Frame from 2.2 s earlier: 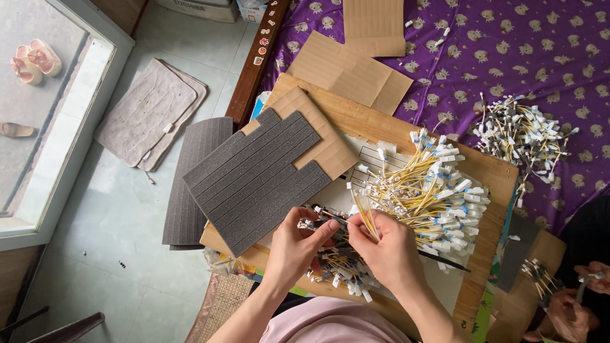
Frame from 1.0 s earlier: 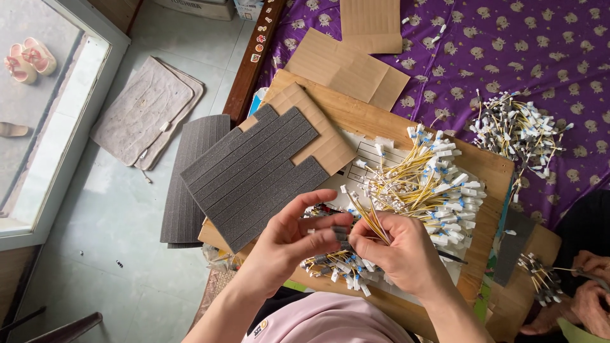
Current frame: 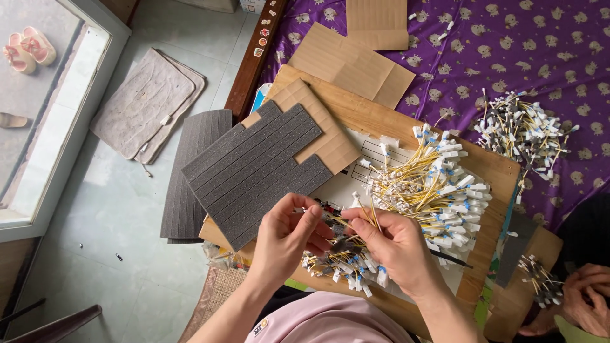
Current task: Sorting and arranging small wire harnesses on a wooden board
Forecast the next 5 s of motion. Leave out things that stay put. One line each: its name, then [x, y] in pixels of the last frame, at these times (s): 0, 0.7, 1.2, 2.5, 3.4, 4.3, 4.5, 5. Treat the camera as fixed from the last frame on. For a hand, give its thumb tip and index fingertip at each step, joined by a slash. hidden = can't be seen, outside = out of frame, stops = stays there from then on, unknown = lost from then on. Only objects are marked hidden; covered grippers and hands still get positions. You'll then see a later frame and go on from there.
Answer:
yellow wire harness with white connectors: hidden hidden [336, 213] [339, 216] [340, 215] [344, 217] [348, 219] [349, 221]
small gray foam strip: hidden hidden [284, 108] [336, 221] [336, 219] [339, 221] [343, 217] [346, 218]
left hand: [319, 208]/[320, 214] [299, 191]/[303, 189] [299, 125]/[287, 115] [337, 224]/[324, 229] [337, 225]/[325, 231] [342, 214]/[328, 226] [350, 227]/[334, 235] [320, 202]/[338, 225]
right hand: [356, 222]/[344, 216] [358, 223]/[348, 221] [353, 228]/[346, 226] [358, 229]/[348, 226] [360, 228]/[351, 225] [360, 224]/[359, 223] [360, 221]/[363, 222] [360, 229]/[361, 227]

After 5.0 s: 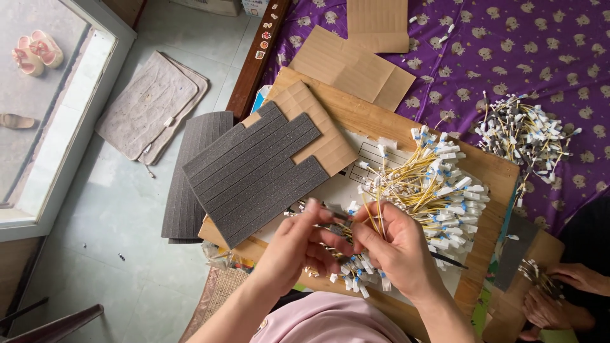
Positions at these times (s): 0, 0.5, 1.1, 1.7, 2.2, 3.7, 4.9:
small bunch of yellow wire harnesses: [375, 218] [382, 219] [373, 227] [374, 224] [395, 206] [355, 219] [356, 225]
yellow wire harness with white connectors: [343, 220] [339, 225] [343, 225] [343, 230] [341, 241] hidden hidden
small gray foam strip: [340, 216] [342, 227] [336, 223] [338, 229] [342, 243] hidden hidden
small gray foam strip: hidden hidden hidden hidden [297, 121] [292, 126] [324, 218]
left hand: [315, 200]/[333, 224] [346, 237]/[348, 215] [321, 214]/[329, 191] [337, 239]/[339, 220] [326, 242]/[333, 237] [304, 137]/[283, 128] [337, 215]/[318, 222]
right hand: [354, 228]/[356, 226] [357, 229]/[359, 229] [353, 235]/[353, 237] [348, 239]/[351, 233] [385, 217]/[375, 241] [345, 218]/[345, 213] [349, 226]/[348, 221]

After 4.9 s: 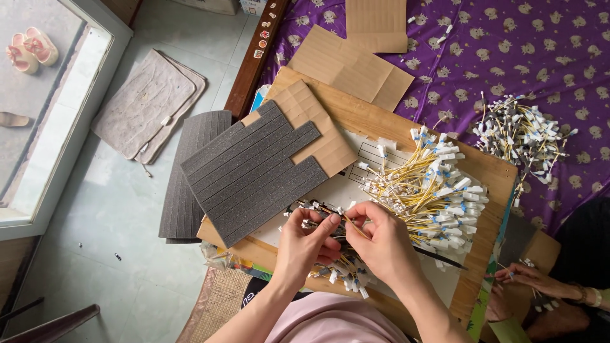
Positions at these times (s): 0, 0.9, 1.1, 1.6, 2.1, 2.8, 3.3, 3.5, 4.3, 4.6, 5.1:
small bunch of yellow wire harnesses: [356, 226] [382, 232] [373, 233] [373, 230] hidden hidden hidden hidden hidden hidden hidden
yellow wire harness with white connectors: [337, 215] [338, 225] [339, 228] [344, 237] [313, 239] hidden hidden hidden hidden hidden hidden
small gray foam strip: [325, 219] [340, 229] [339, 225] hidden hidden hidden hidden hidden hidden hidden hidden
small gray foam strip: hidden hidden hidden hidden [303, 130] [303, 129] [311, 136] [323, 212] [334, 221] stops
left hand: [337, 216]/[319, 223] [337, 230]/[333, 215] [309, 204]/[332, 200] [344, 245]/[348, 208] [329, 241]/[323, 225] [308, 140]/[301, 129] [306, 153]/[298, 153] [319, 226]/[305, 197] [332, 223]/[328, 230] [332, 221]/[327, 228] [336, 217]/[316, 232]
right hand: [349, 227]/[348, 221] [353, 237]/[358, 247] [353, 237]/[357, 245] [347, 242]/[349, 249] [340, 220]/[333, 204] [335, 223]/[335, 195] [344, 224]/[340, 208] [344, 223]/[340, 207] [347, 225]/[338, 209] [347, 227]/[339, 207] [349, 224]/[349, 227]

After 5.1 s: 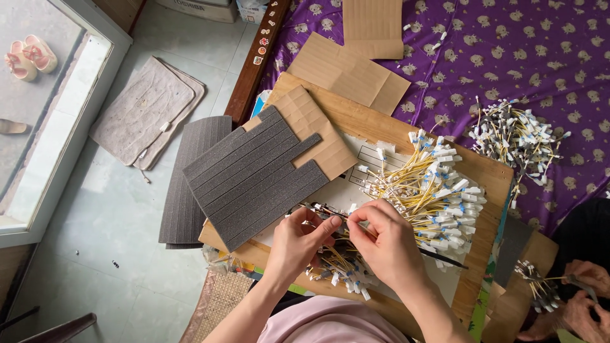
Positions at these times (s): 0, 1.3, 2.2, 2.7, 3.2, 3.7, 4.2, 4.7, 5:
gray foam sheet on brown backing: [267, 169] [267, 169] [267, 169] [267, 169] [267, 169] [268, 162] [284, 179] [271, 172] [271, 172]
yellow wire harness with white connectors: [342, 218] [349, 237] [330, 242] hidden hidden hidden hidden hidden hidden
yellow wire harness with white connectors: hidden hidden hidden [390, 205] [421, 196] [370, 220] [347, 216] [341, 218] [342, 217]
small gray foam strip: [337, 223] [342, 236] hidden hidden hidden hidden hidden hidden hidden
small gray foam strip: [311, 141] [311, 141] [311, 141] [311, 141] [315, 139] [316, 141] [307, 136] [334, 229] [337, 223]
left hand: [340, 218]/[320, 233] [340, 249]/[333, 190] [346, 244]/[335, 237] [312, 207]/[313, 217] [314, 153]/[312, 142] [317, 145]/[314, 140] [298, 132]/[299, 136] [327, 235]/[325, 231] [336, 226]/[330, 229]
right hand: [352, 224]/[352, 228] [356, 238]/[357, 250] [401, 209]/[405, 201] [390, 211]/[391, 217] [430, 196]/[427, 190] [372, 223]/[371, 229] [351, 220]/[350, 226] [346, 223]/[346, 217] [351, 225]/[345, 221]

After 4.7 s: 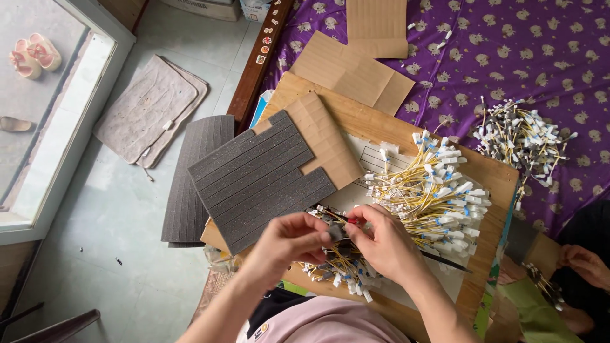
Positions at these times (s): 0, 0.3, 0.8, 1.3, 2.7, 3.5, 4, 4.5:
yellow wire harness with white connectors: [343, 221] [344, 220] [344, 221] [354, 224] [354, 253] hidden hidden hidden
yellow wire harness with white connectors: hidden hidden hidden hidden hidden [397, 181] [412, 193] [339, 215]
small gray foam strip: [335, 232] [339, 227] [339, 225] [345, 229] [344, 257] hidden hidden hidden
small gray foam strip: hidden hidden hidden hidden hidden hidden [285, 180] [283, 193]
left hand: [328, 239]/[326, 235] [338, 230]/[332, 233] [339, 220]/[330, 230] [333, 226]/[328, 242] [347, 269]/[347, 220] [291, 178]/[308, 161] [282, 184]/[294, 168] [281, 201]/[273, 172]
right hand: [348, 226]/[348, 220] [353, 229]/[347, 224] [350, 231]/[345, 223] [362, 232]/[360, 232] [355, 256]/[343, 257] [403, 200]/[396, 200] [414, 199]/[408, 199] [340, 217]/[339, 217]

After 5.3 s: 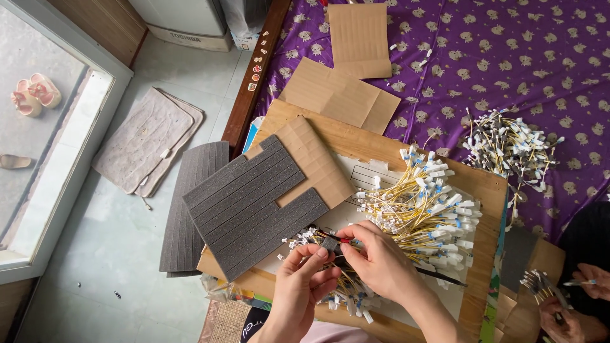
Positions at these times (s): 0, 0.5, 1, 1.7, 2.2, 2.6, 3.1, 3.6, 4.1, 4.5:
yellow wire harness with white connectors: [339, 239] [344, 237] [348, 263] [350, 270] [354, 282] [342, 266] hidden hidden hidden hidden
small gray foam strip: [329, 245] [337, 243] [340, 270] [340, 270] [342, 279] hidden hidden hidden hidden hidden
small gray foam strip: hidden hidden hidden hidden hidden hidden hidden [265, 201] [248, 196] [263, 205]
left hand: [325, 252]/[320, 252] [324, 242]/[323, 257] [335, 273]/[338, 258] [328, 272]/[326, 235] [349, 296]/[349, 251] [335, 263]/[342, 260] [266, 221]/[281, 207] [260, 219]/[269, 211] [246, 204]/[236, 205] [257, 219]/[257, 210]
right hand: [344, 246]/[339, 239] [353, 240]/[353, 247] [354, 263]/[352, 269] [354, 274]/[353, 279] [356, 279]/[361, 286] [413, 226]/[406, 214] [402, 204]/[398, 203] [399, 214]/[390, 215] [430, 220]/[430, 224] [407, 231]/[409, 233]

